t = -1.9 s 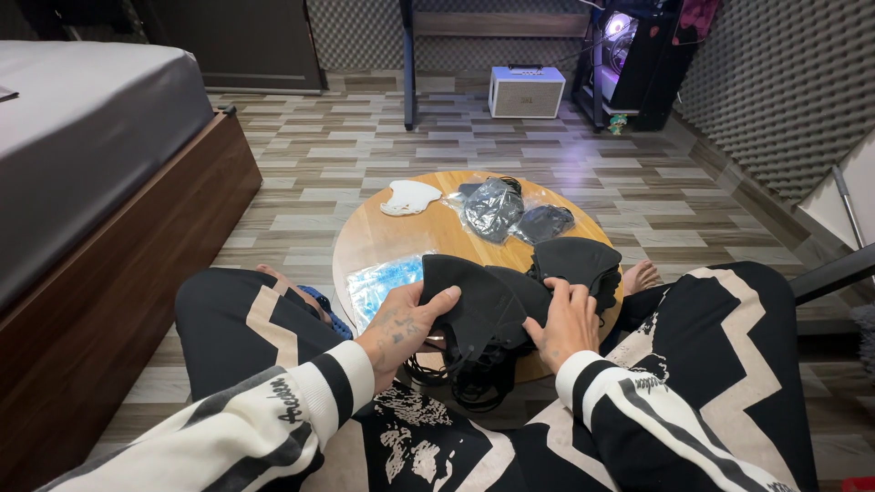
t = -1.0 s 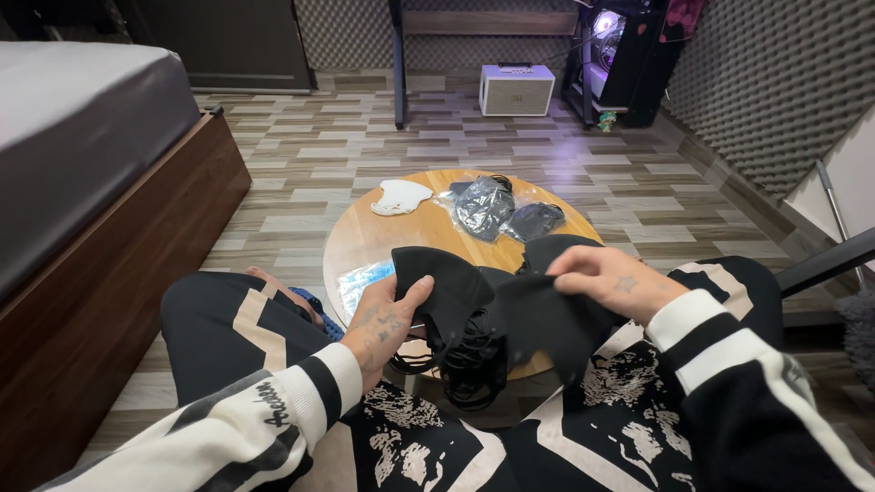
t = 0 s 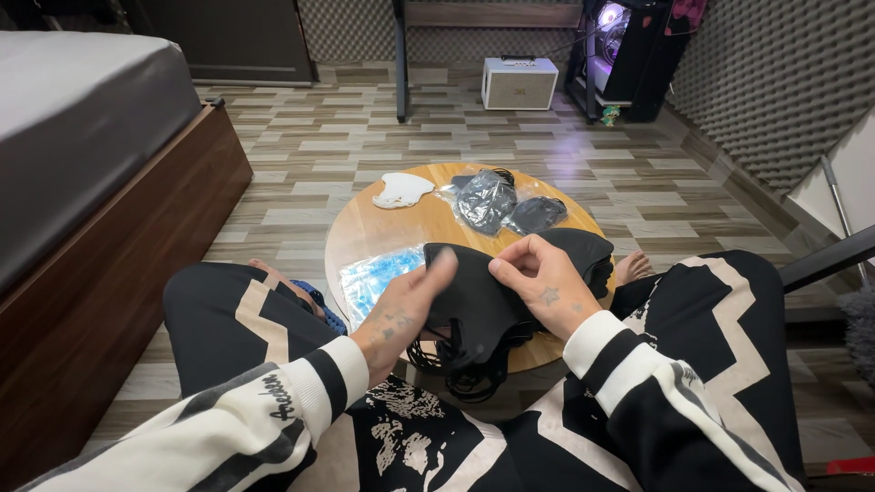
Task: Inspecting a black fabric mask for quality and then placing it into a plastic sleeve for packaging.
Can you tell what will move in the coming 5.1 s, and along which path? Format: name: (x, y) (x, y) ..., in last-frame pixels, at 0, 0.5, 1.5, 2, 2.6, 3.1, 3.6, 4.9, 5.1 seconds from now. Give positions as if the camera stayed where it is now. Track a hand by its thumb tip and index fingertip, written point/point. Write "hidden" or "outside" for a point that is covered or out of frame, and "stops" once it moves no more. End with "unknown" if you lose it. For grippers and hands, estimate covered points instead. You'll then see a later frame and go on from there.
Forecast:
stack of black fabric masks: (472, 297) (475, 296) (468, 291) (458, 289) (456, 288) (454, 286) (442, 273) (476, 300) (471, 304)
black fabric mask: hidden hidden hidden (517, 291) (520, 284) (529, 280) (481, 325) (476, 299) hidden
left hand: (455, 252)/(473, 283) (431, 235)/(446, 244) (470, 278)/(470, 301) (452, 277)/(454, 296) (448, 276)/(452, 291) (446, 272)/(449, 287) (446, 272)/(450, 289) (450, 243)/(454, 257) (437, 243)/(444, 240)
right hand: (493, 264)/(499, 260) (495, 266)/(485, 284) (491, 248)/(483, 262) (512, 310)/(529, 284) (521, 310)/(542, 276) (557, 270)/(555, 265) (504, 296)/(492, 292) (498, 276)/(488, 291) (493, 279)/(480, 296)

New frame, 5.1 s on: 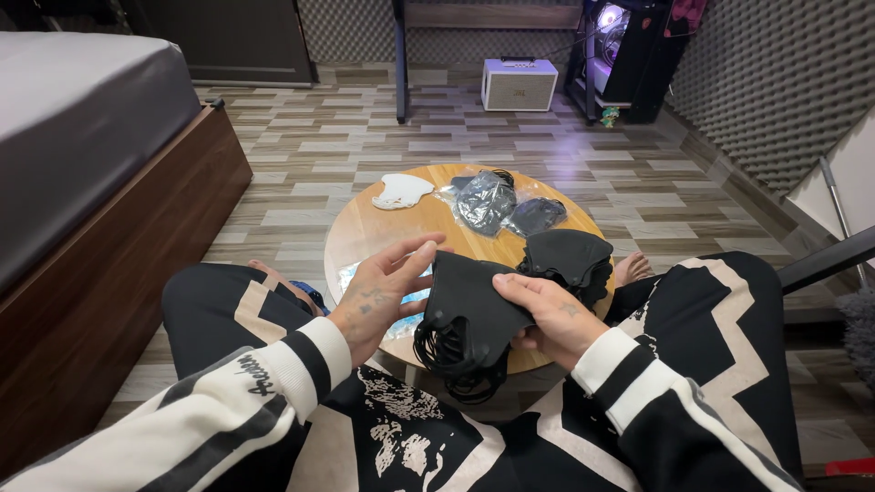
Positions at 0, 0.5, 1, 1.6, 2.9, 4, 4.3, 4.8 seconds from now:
stack of black fabric masks: (472, 303) (472, 298) (459, 290) (459, 292) (441, 279) (460, 291) (465, 291) (471, 293)
black fabric mask: hidden hidden hidden (520, 295) (557, 295) (467, 289) (467, 288) hidden
left hand: (438, 242)/(444, 240) (445, 240)/(460, 258) (454, 275)/(452, 291) (456, 279)/(454, 295) (438, 263)/(439, 281) (459, 262)/(460, 291) (451, 249)/(461, 280) (436, 227)/(446, 230)
right hand: (493, 279)/(480, 296) (493, 270)/(479, 285) (514, 261)/(514, 266) (511, 319)/(535, 279) (574, 273)/(566, 272) (494, 264)/(499, 261) (492, 262)/(503, 256) (492, 263)/(480, 278)

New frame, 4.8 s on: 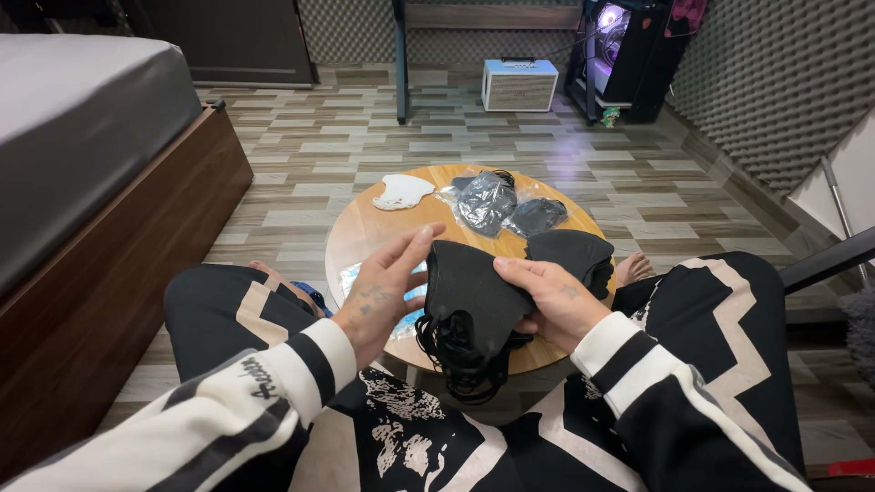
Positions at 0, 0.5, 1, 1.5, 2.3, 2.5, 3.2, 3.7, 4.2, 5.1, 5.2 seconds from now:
stack of black fabric masks: (473, 294) (466, 291) (463, 285) (455, 284) (446, 284) (437, 279) (463, 296) (471, 302) (471, 299) (458, 292) (447, 289)
black fabric mask: hidden hidden hidden (513, 295) (535, 282) (555, 296) (468, 294) (474, 299) hidden hidden hidden
left hand: (437, 227)/(447, 230) (431, 230)/(446, 231) (467, 271)/(464, 292) (453, 272)/(454, 290) (440, 269)/(443, 288) (431, 267)/(433, 287) (464, 279)/(464, 308) (448, 246)/(460, 285) (456, 243)/(457, 267) (449, 283)/(448, 292) (438, 281)/(437, 288)
right hand: (493, 263)/(481, 278) (488, 265)/(474, 282) (488, 241)/(479, 255) (507, 313)/(528, 281) (560, 263)/(559, 258) (563, 271)/(562, 264) (488, 266)/(495, 264) (491, 268)/(499, 267) (492, 269)/(481, 278) (485, 253)/(482, 272) (495, 267)/(498, 271)

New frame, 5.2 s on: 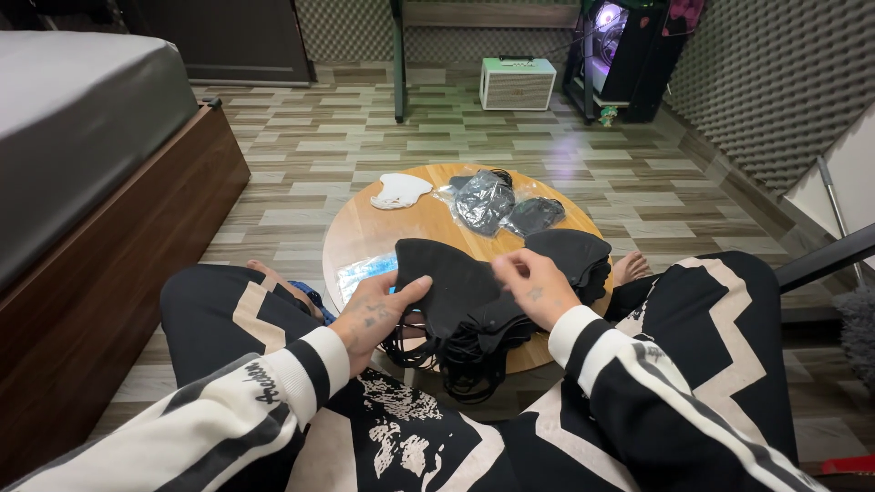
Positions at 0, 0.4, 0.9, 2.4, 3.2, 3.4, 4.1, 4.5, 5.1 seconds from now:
stack of black fabric masks: (446, 286) (451, 285) (449, 284) (456, 284) (466, 283) (469, 284) (461, 295) (468, 296) (445, 286)
black fabric mask: hidden (508, 289) (512, 288) (464, 288) (468, 283) (469, 282) hidden hidden hidden
left hand: (437, 278)/(435, 284) (439, 280)/(441, 285) (438, 276)/(441, 280) (451, 262)/(453, 275) (449, 247)/(462, 270) (459, 258)/(469, 272) (430, 230)/(442, 238) (477, 285)/(471, 298) (439, 273)/(437, 284)
right hand: (493, 263)/(497, 268) (502, 317)/(520, 278) (505, 308)/(533, 265) (487, 265)/(491, 259) (493, 257)/(504, 252) (482, 255)/(484, 257) (478, 265)/(466, 286) (481, 259)/(476, 273) (511, 298)/(532, 281)

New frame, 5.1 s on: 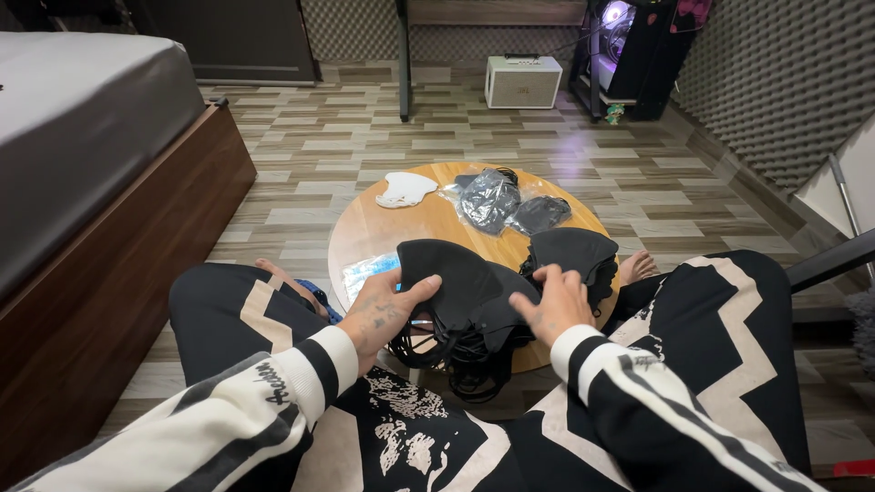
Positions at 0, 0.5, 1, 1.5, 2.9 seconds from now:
stack of black fabric masks: (448, 286) (443, 282) (444, 281) (468, 293) (462, 290)
black fabric mask: (511, 295) (519, 284) (477, 292) (472, 290) hidden
left hand: (442, 273)/(440, 284) (437, 270)/(436, 280) (449, 265)/(446, 278) (438, 245)/(455, 283) (429, 226)/(445, 228)
right hand: (515, 299)/(536, 281) (543, 268)/(548, 264) (506, 265)/(506, 258) (491, 265)/(499, 265) (480, 260)/(470, 286)

